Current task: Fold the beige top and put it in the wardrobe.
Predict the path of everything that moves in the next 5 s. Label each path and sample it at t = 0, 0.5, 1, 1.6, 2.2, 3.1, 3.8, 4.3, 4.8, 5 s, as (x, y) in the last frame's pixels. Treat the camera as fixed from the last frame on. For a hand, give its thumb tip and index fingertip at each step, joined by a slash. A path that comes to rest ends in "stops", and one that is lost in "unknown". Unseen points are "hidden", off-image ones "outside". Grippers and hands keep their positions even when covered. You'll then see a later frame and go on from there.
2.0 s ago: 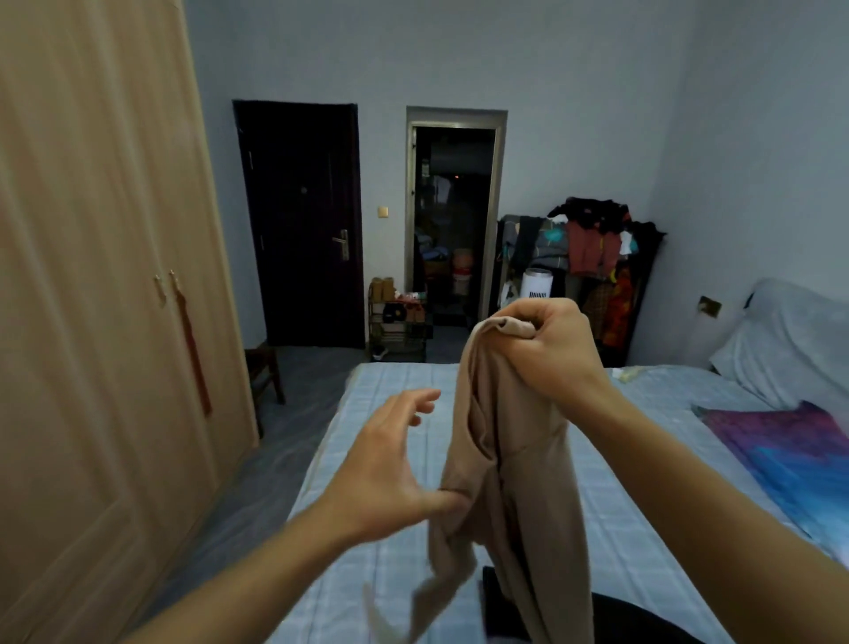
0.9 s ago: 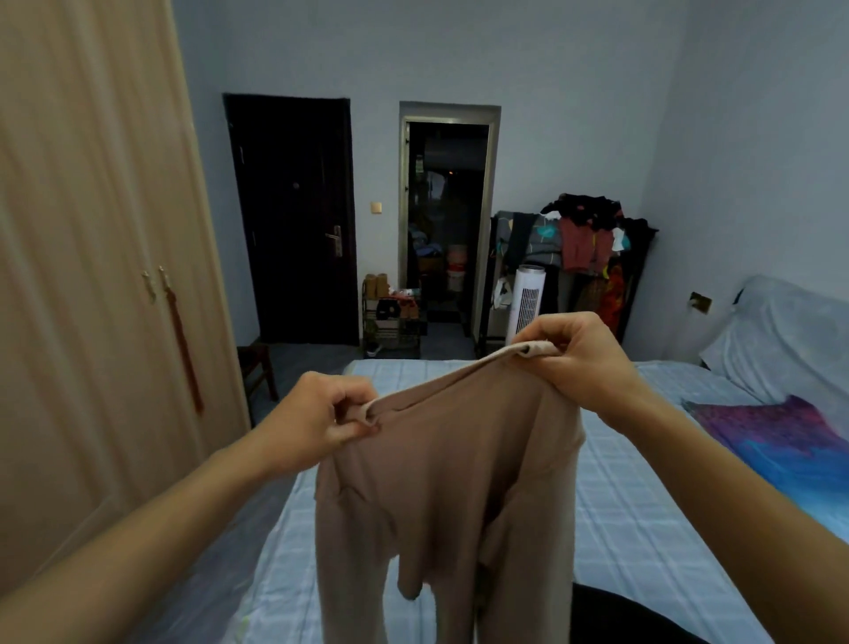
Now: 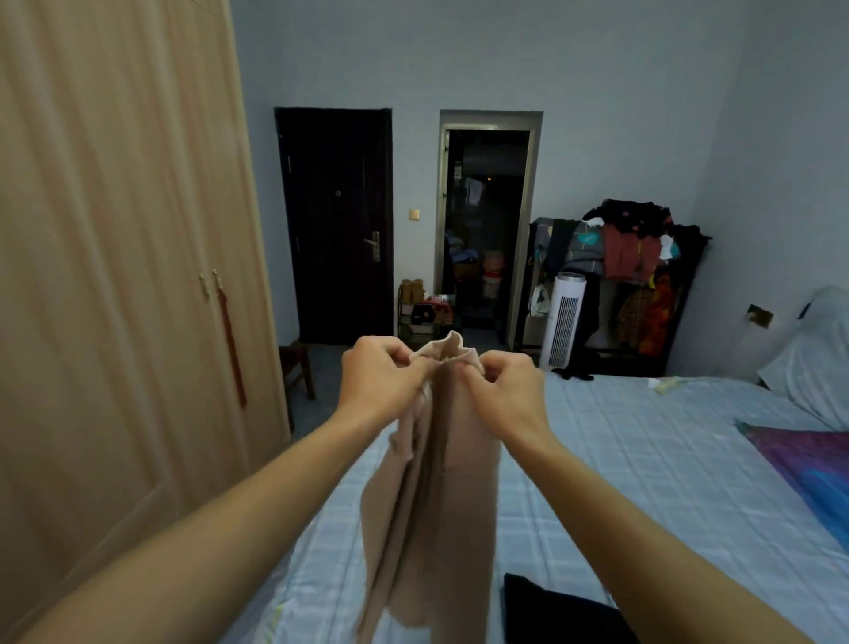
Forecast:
beige long-sleeved top: (438, 505) (433, 522) (461, 518) (401, 490) (424, 495) (424, 463) (446, 393) (432, 589) outside outside
left hand: (430, 357)/(421, 375) (442, 356)/(456, 397) (441, 384)/(436, 367) (430, 328)/(434, 326) (337, 360)/(336, 347) (385, 359)/(387, 353) (405, 358)/(406, 354) (375, 546)/(378, 541) outside outside
right hand: (462, 358)/(476, 393) (433, 373)/(440, 388) (466, 362)/(452, 361) (449, 482)/(452, 474) (497, 422)/(495, 433) (505, 411)/(496, 408) (516, 380)/(507, 372) (509, 568)/(496, 559) outside outside

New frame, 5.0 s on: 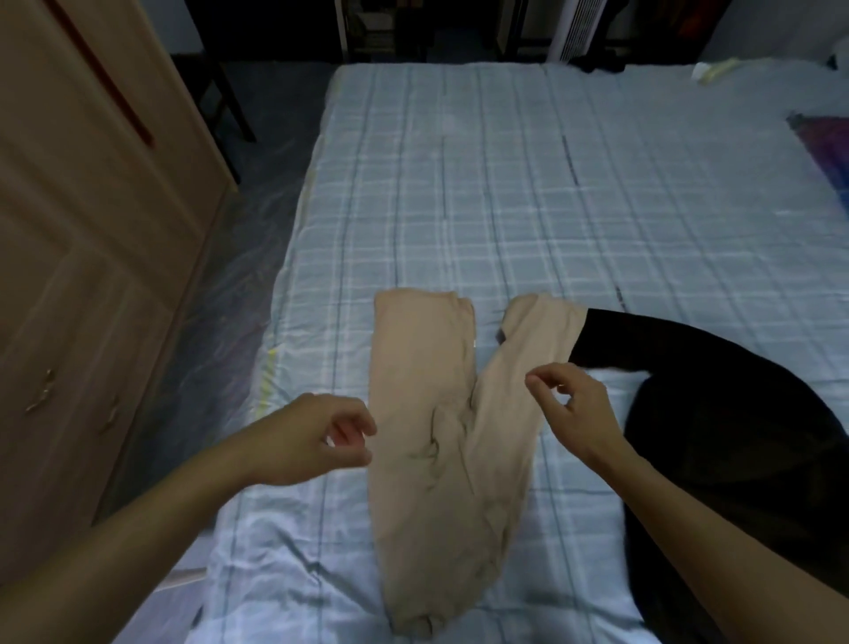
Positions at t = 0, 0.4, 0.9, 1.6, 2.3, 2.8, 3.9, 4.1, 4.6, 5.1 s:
beige long-sleeved top: (448, 445) (448, 445) (463, 432) (477, 407) (480, 398) (485, 399) (483, 386) (482, 387) (488, 383) (476, 381)
left hand: (371, 458)/(375, 438) (407, 402)/(409, 400) (482, 381)/(482, 373) (544, 334)/(519, 315) (541, 316)/(523, 306) (564, 316)/(552, 299) (536, 309)/(525, 301) (540, 310)/(521, 303) (552, 297)/(537, 278) (529, 262)/(521, 271)
right hand: (531, 380)/(527, 382) (536, 391)/(530, 381) (536, 385)/(543, 381) (538, 342)/(543, 334) (561, 323)/(579, 312) (562, 313)/(561, 299) (571, 321)/(566, 308) (552, 315)/(555, 307) (545, 306)/(544, 298) (514, 266)/(516, 263)

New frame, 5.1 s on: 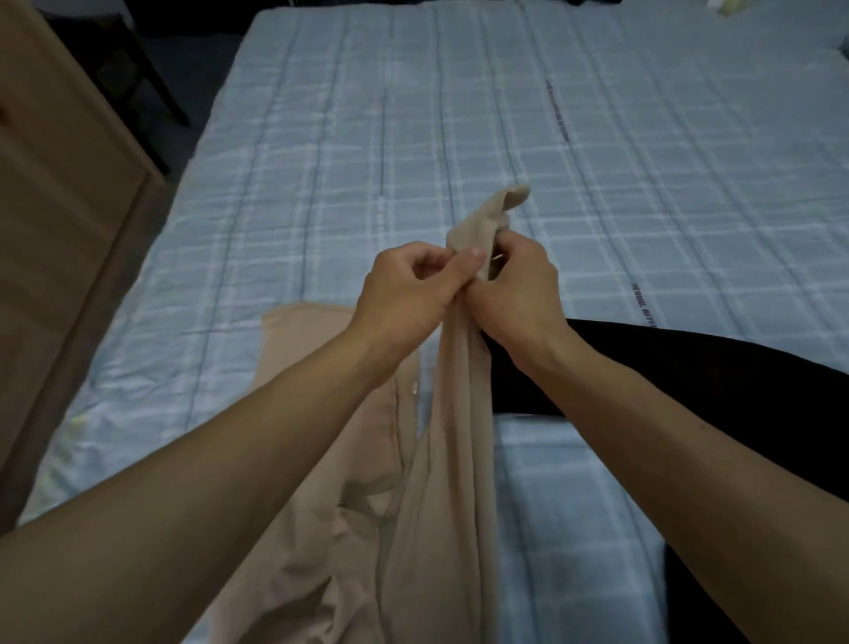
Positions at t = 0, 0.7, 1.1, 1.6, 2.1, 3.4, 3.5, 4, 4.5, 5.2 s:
beige long-sleeved top: (385, 491) (328, 504) (328, 570) (308, 600) (285, 630) outside outside outside (314, 437) (334, 446)
left hand: (479, 253)/(468, 269) (312, 384)/(302, 364) (357, 531)/(390, 496) (292, 568)/(298, 565) outside outside outside (75, 643)/outside (244, 314)/(238, 315) (325, 394)/(321, 345)
right hand: (455, 262)/(460, 255) (397, 405)/(383, 397) (372, 539)/(395, 482) outside/(332, 635) outside outside outside (274, 615)/(269, 619) (342, 323)/(351, 300) (332, 410)/(344, 357)

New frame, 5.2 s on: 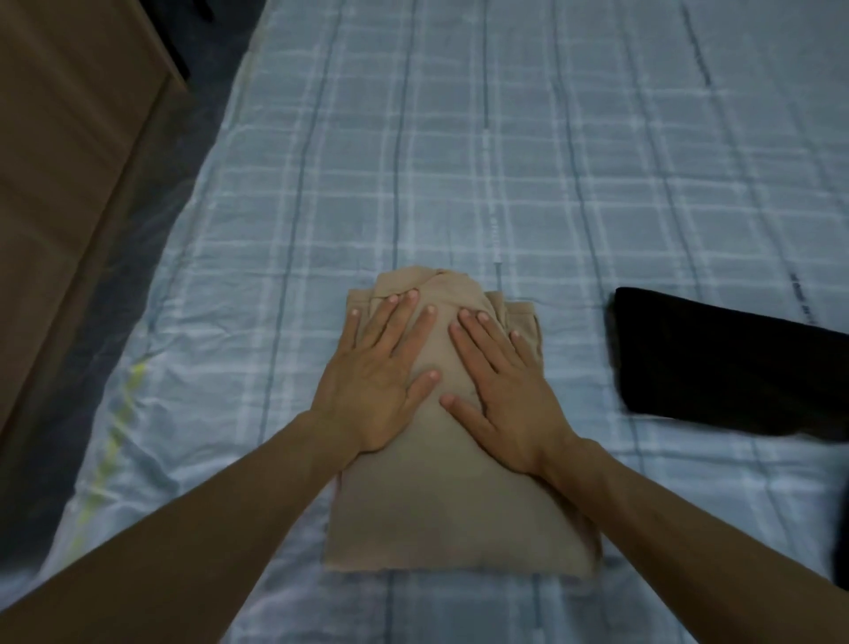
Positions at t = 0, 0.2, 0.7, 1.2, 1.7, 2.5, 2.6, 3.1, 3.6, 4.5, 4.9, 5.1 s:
beige long-sleeved top: (444, 432) (447, 433) (452, 435) (451, 435) (442, 444) outside outside (440, 623) (444, 576) (441, 580) outside hidden
left hand: (435, 369)/(426, 307) (424, 372)/(421, 310) (419, 437)/(414, 364) (415, 487)/(410, 423) (398, 622)/(405, 513) outside outside (417, 586)/(413, 535) (438, 582)/(425, 481) (372, 632)/(401, 565) unknown
right hand: (447, 390)/(457, 326) (471, 370)/(468, 320) (474, 419)/(487, 331) (478, 448)/(502, 378) (481, 619)/(474, 503) outside outside/(511, 634) (436, 636)/(456, 519) (440, 557)/(448, 472) (503, 640)/(477, 545) outside unknown

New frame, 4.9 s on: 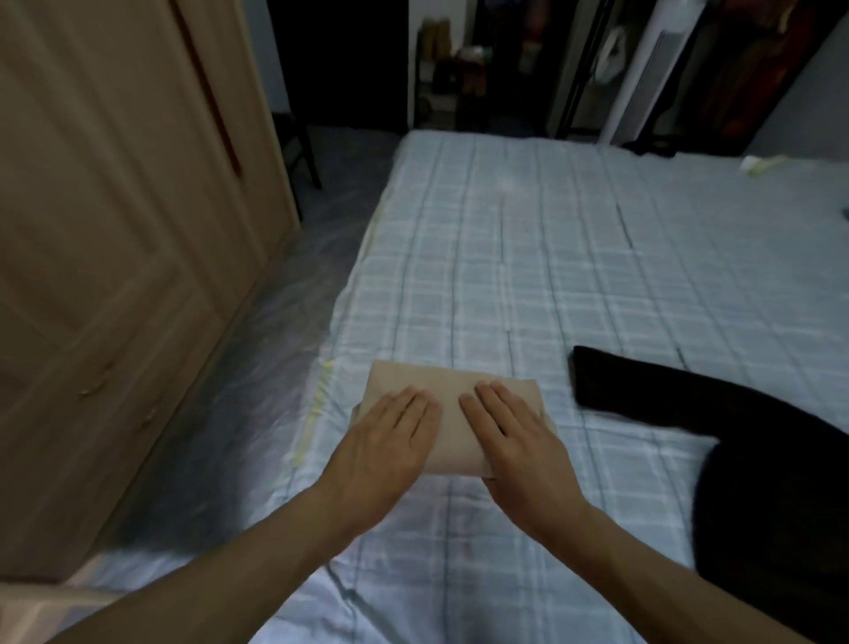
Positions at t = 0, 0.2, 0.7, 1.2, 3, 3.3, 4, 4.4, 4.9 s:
beige long-sleeved top: (451, 417) (365, 360) hidden hidden hidden hidden hidden hidden hidden
left hand: (396, 441)/(421, 410) (281, 387)/(318, 351) unknown
right hand: (491, 474)/(475, 406) (419, 421)/(395, 339) unknown

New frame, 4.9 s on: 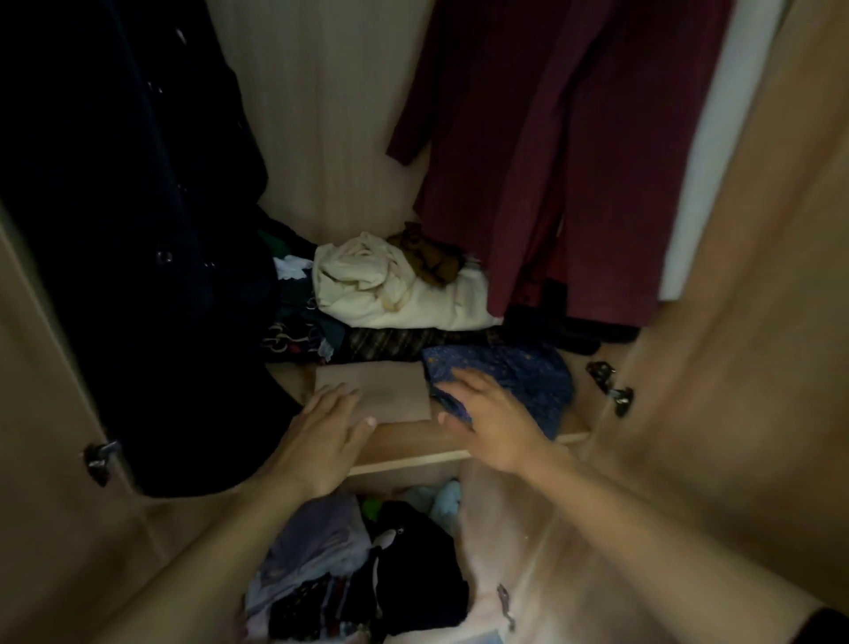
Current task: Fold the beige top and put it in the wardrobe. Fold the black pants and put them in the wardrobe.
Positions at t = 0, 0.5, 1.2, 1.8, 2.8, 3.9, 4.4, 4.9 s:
left hand: (370, 417)/(358, 387) (477, 459)/(449, 405) outside unknown
right hand: (439, 414)/(440, 380) (576, 484)/(567, 420) outside unknown

